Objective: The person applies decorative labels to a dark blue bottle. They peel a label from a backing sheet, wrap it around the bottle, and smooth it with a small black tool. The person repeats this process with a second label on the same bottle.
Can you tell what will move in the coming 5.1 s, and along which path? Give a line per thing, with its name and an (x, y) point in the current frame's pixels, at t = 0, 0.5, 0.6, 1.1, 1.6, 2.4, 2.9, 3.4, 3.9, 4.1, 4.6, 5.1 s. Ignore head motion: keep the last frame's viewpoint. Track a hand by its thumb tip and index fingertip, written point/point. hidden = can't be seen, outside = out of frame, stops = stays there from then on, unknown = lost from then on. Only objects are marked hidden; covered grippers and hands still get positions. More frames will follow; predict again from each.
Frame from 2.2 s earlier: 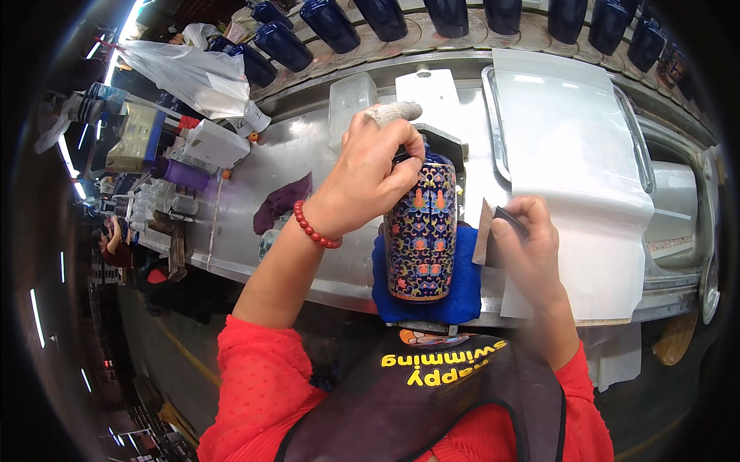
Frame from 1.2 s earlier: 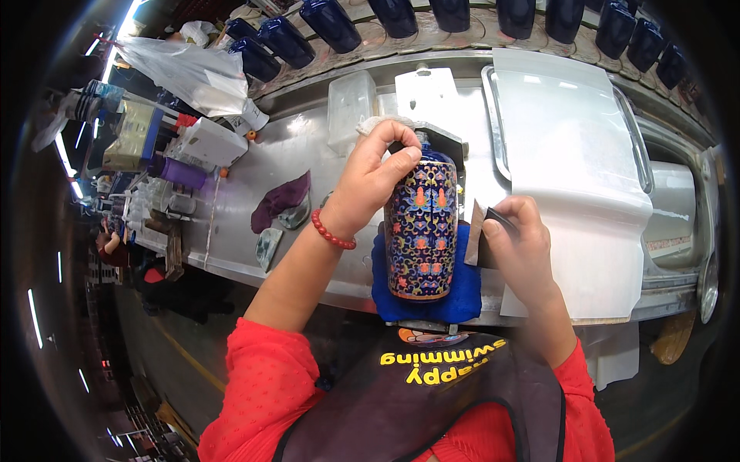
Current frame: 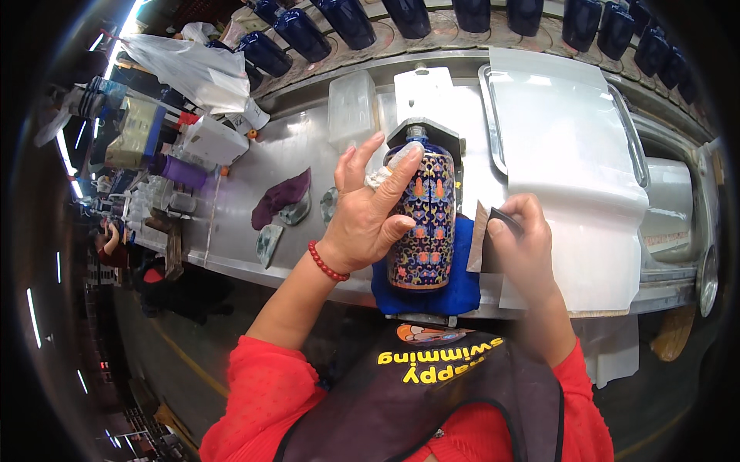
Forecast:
left hand: (422, 227)/(422, 151) (423, 277)/(412, 206) (430, 271)/(413, 199) (443, 266)/(418, 186) (439, 262)/(421, 188) (432, 279)/(424, 208) (431, 287)/(420, 217) (430, 278)/(418, 208) (430, 287)/(418, 216) (433, 292)/(419, 222) (430, 298)/(422, 239) (426, 307)/(417, 250)
right hand: (490, 221)/(501, 210) (485, 224)/(491, 202) (489, 221)/(490, 193) (468, 231)/(440, 187) (467, 228)/(439, 183) (466, 239)/(440, 195) (465, 248)/(439, 209) (464, 247)/(440, 207) (464, 255)/(442, 212) (464, 258)/(442, 216) (461, 267)/(438, 225) (465, 281)/(435, 245)

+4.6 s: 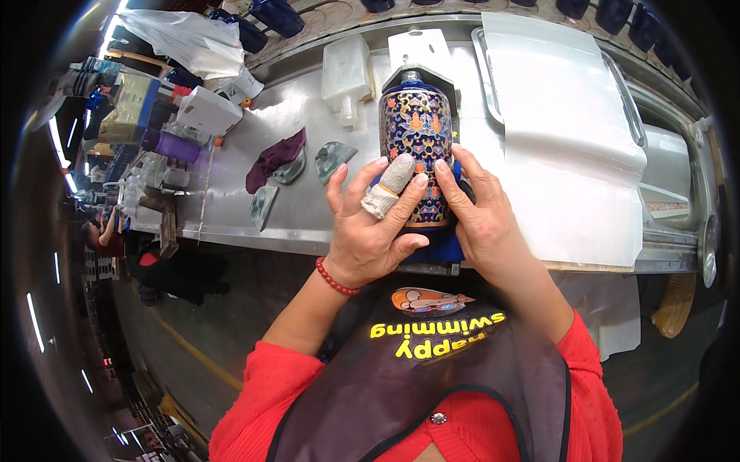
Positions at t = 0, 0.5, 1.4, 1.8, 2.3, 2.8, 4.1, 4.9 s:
left hand: (432, 241)/(420, 181) (428, 252)/(416, 193) (424, 256)/(414, 203) (421, 257)/(408, 201) (420, 257)/(410, 205) (417, 249)/(415, 214) (416, 262)/(409, 212) (428, 226)/(394, 164)
right hand: (462, 214)/(437, 166) (466, 230)/(434, 186) (464, 244)/(433, 216) (469, 237)/(437, 204) (466, 240)/(434, 211) (465, 243)/(433, 218) (461, 242)/(431, 221) (461, 212)/(459, 202)

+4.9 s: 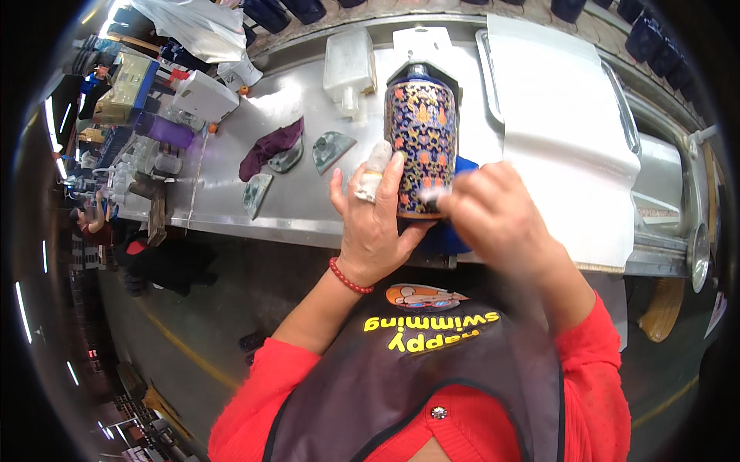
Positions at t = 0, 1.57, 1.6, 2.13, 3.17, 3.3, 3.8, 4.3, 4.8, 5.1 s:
small black scraper tool: (437, 198) (450, 246) (464, 226) (447, 226) (425, 194) (439, 74) (429, 225) (456, 143) (482, 169) (487, 211)
left hand: (425, 218)/(398, 154) (426, 225)/(380, 152) (425, 226)/(380, 153) (418, 215)/(383, 147) (435, 225)/(389, 152) (433, 225)/(386, 151) (434, 229)/(386, 153) (432, 224)/(387, 147) (435, 222)/(389, 143) (421, 228)/(388, 141)
right hand: (461, 205)/(460, 195) (455, 255)/(452, 242) (461, 244)/(462, 230) (459, 243)/(450, 230) (431, 168)/(420, 152) (433, 128)/(433, 110) (431, 181)/(427, 167) (467, 168)/(456, 150) (465, 206)/(457, 187) (472, 235)/(471, 210)

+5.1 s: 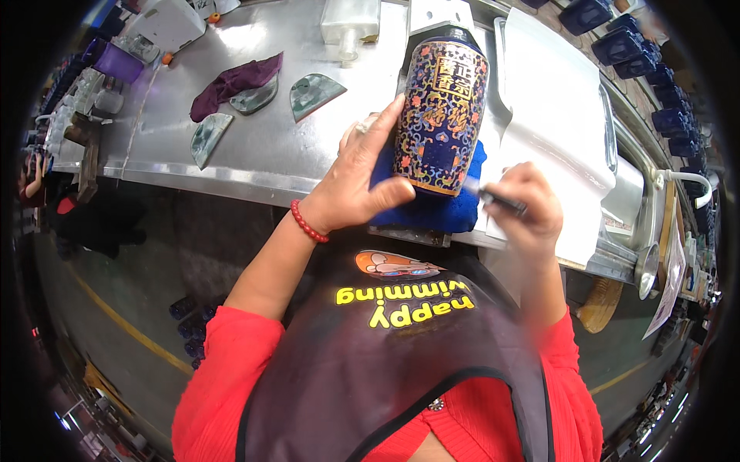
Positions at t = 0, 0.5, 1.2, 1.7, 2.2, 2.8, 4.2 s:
small black scraper tool: (491, 195) (453, 216) (479, 200) (484, 196) (481, 191) (481, 182) (481, 182)
left hand: (426, 202)/(400, 97) (419, 181)/(397, 93) (421, 198)/(400, 100) (426, 191)/(400, 91) (430, 193)/(404, 95) (435, 191)/(395, 99) (413, 175)/(391, 109)
right hand: (470, 216)/(480, 192) (463, 227)/(458, 212) (462, 220)/(466, 204) (492, 182)/(489, 178) (490, 172)/(493, 163) (468, 219)/(452, 187) (470, 204)/(448, 165)

